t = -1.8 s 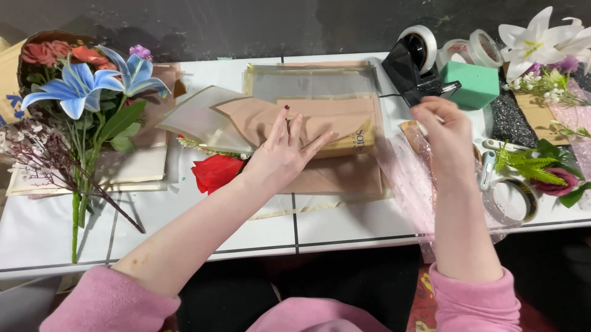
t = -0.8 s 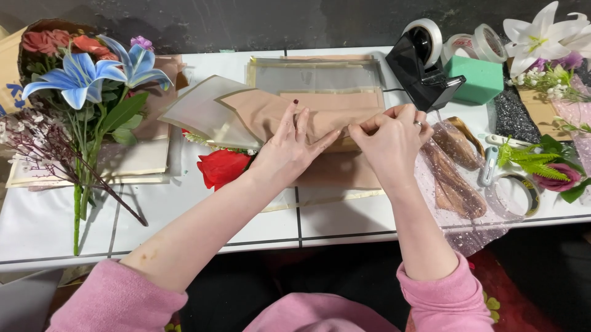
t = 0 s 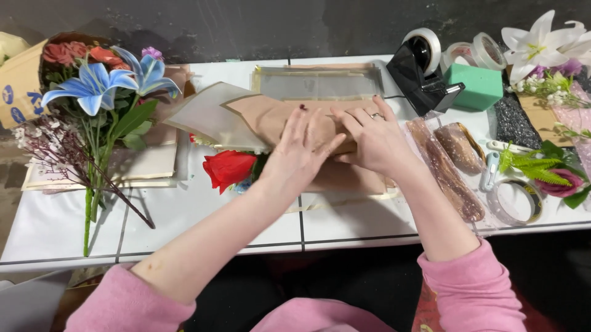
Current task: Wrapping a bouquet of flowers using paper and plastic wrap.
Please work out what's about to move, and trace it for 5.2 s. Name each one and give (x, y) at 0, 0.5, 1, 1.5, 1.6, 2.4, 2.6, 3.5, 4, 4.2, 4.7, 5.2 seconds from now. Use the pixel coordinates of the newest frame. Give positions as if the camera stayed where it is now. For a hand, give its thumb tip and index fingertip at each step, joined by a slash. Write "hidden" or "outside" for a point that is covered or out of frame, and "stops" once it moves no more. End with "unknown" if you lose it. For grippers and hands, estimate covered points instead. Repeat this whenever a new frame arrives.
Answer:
bouquet of red roses and carnations in paper wrap: (268, 135) (342, 42) (354, 55) (358, 71) (361, 74) (333, 64) (337, 72) (290, 55) (291, 51) (298, 56) (313, 69) (319, 71)
left hand: (319, 154)/(347, 136) (341, 159)/(299, 98) (304, 117)/(298, 83) (277, 89)/(273, 75) (277, 79)/(278, 54) (308, 154)/(292, 104) (298, 154)/(294, 112) (297, 141)/(283, 106) (299, 141)/(275, 94) (300, 146)/(283, 104) (310, 156)/(292, 110) (311, 157)/(296, 114)
right hand: (342, 161)/(337, 114) (343, 149)/(355, 102) (342, 145)/(353, 110) (336, 140)/(346, 109) (339, 140)/(349, 110) (442, 64)/(429, 54) outside outside (330, 90)/(324, 95) (338, 101)/(330, 107) (343, 117)/(347, 118) (334, 117)/(346, 122)

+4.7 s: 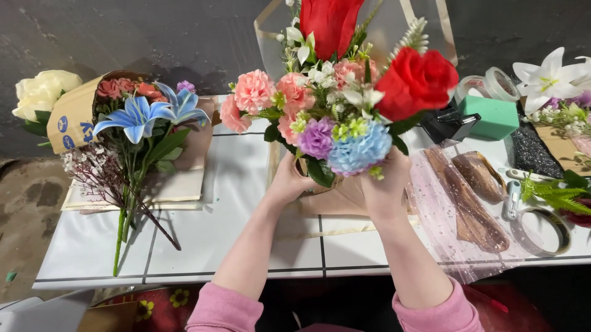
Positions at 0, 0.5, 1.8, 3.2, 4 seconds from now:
bouquet of red roses and carnations in paper wrap: (334, 103) (340, 104) (343, 90) (347, 99) (349, 108)
left hand: (329, 182)/(312, 139) (331, 183)/(317, 142) (329, 171)/(314, 141) (330, 172)/(313, 135) (324, 179)/(315, 160)
right hand: (364, 147)/(368, 148) (354, 147)/(366, 151) (314, 124)/(310, 133) (297, 174)/(302, 140) (349, 154)/(349, 148)

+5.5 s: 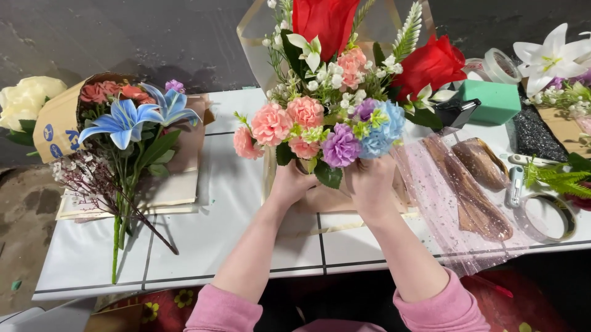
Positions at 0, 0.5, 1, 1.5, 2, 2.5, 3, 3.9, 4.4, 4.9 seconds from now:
bouquet of red roses and carnations in paper wrap: (337, 106) (338, 106) (329, 109) (335, 115) (336, 111) (333, 103) (318, 90) (330, 101) stops
left hand: (324, 173)/(315, 146) (321, 173)/(312, 149) (323, 175)/(310, 153) (321, 177)/(309, 156) (319, 180)/(310, 155) (318, 177)/(307, 148) (318, 162)/(291, 119) (325, 171)/(312, 136) (329, 172)/(307, 129) (336, 173)/(301, 127)
right hand: (347, 147)/(339, 157) (355, 143)/(353, 141) (348, 133)/(357, 125) (349, 124)/(362, 116) (367, 141)/(384, 132) (373, 161)/(376, 151) (331, 130)/(338, 123) (342, 130)/(339, 121) (388, 124)/(398, 120) (342, 117)/(344, 112)

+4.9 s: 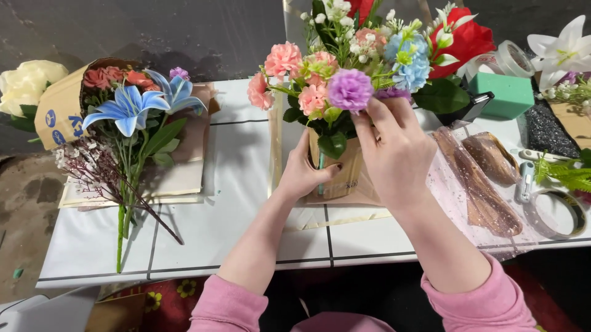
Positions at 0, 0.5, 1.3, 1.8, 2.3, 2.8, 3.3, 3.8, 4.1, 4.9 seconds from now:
bouquet of red roses and carnations in paper wrap: (349, 88) (348, 84) (350, 88) (351, 90) (360, 90) (358, 88) (357, 93) (366, 96) (366, 108) (351, 86)
left hand: (348, 165)/(312, 118) (342, 166)/(315, 118) (341, 167)/(328, 131) (344, 173)/(330, 137) (343, 171)/(331, 136) (343, 166)/(330, 124) (344, 177)/(330, 145) (347, 182)/(334, 138) (342, 181)/(332, 144) (324, 170)/(314, 140)
right hand: (359, 107)/(361, 102) (375, 135)/(376, 134) (364, 143)/(364, 125) (364, 135)/(366, 137) (405, 105)/(416, 105) (396, 131)/(396, 132) (387, 123)/(385, 135) (397, 133)/(406, 145) (391, 119)/(399, 125) (401, 126)/(402, 118)

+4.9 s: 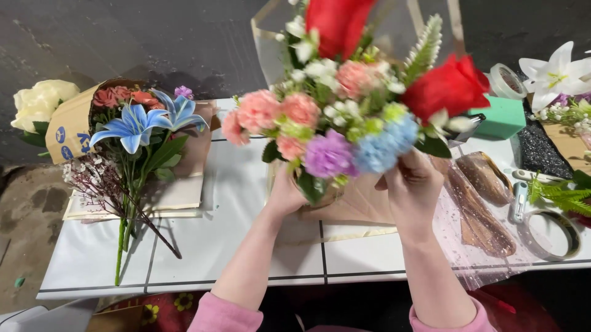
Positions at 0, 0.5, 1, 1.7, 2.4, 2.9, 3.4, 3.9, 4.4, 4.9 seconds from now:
bouquet of red roses and carnations in paper wrap: (344, 109) (361, 127) (343, 125) (336, 116) (348, 116) (360, 130) (350, 122) (351, 117) (355, 124) (354, 118)
left hand: (319, 188)/(308, 159) (329, 196)/(323, 159) (332, 197)/(321, 163) (328, 194)/(316, 166) (328, 197)/(328, 165) (332, 205)/(328, 182) (330, 200)/(326, 172) (333, 199)/(327, 169) (340, 197)/(332, 162) (336, 198)/(325, 158)
right hand: (389, 149)/(390, 141) (421, 73)/(420, 70) (343, 131)/(339, 133) (353, 124)/(346, 131) (326, 161)/(331, 162) (368, 37)/(367, 26) (490, 54)/(526, 60) (437, 45)/(437, 45) (391, 88)/(380, 99) (449, 44)/(459, 41)

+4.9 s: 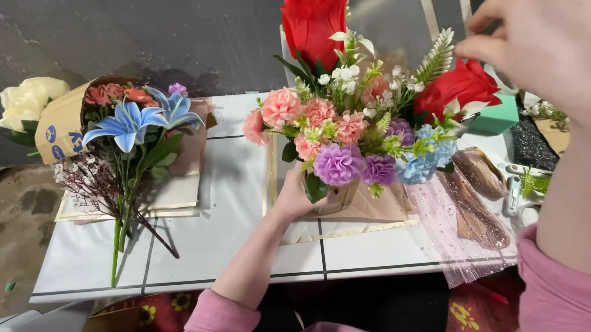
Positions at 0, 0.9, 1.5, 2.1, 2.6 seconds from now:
bouquet of red roses and carnations in paper wrap: (353, 115) (380, 106) (341, 97) (391, 107) (375, 131)
peach wrapping paper sheet: (362, 203) (362, 203) (362, 203) (338, 184) (306, 228)
translucent plastic sheet with gold border: (331, 227) (331, 227) (331, 227) (275, 176) (262, 195)
left hand: (336, 195)/(324, 155) (333, 190)/(328, 153) (349, 194)/(296, 137) (323, 221)/(322, 192) (272, 277)/(279, 238)
right hand: (449, 42)/(459, 38) (340, 212)/(332, 176) (351, 186)/(355, 139) (402, 164)/(405, 139) (407, 167)/(403, 162)

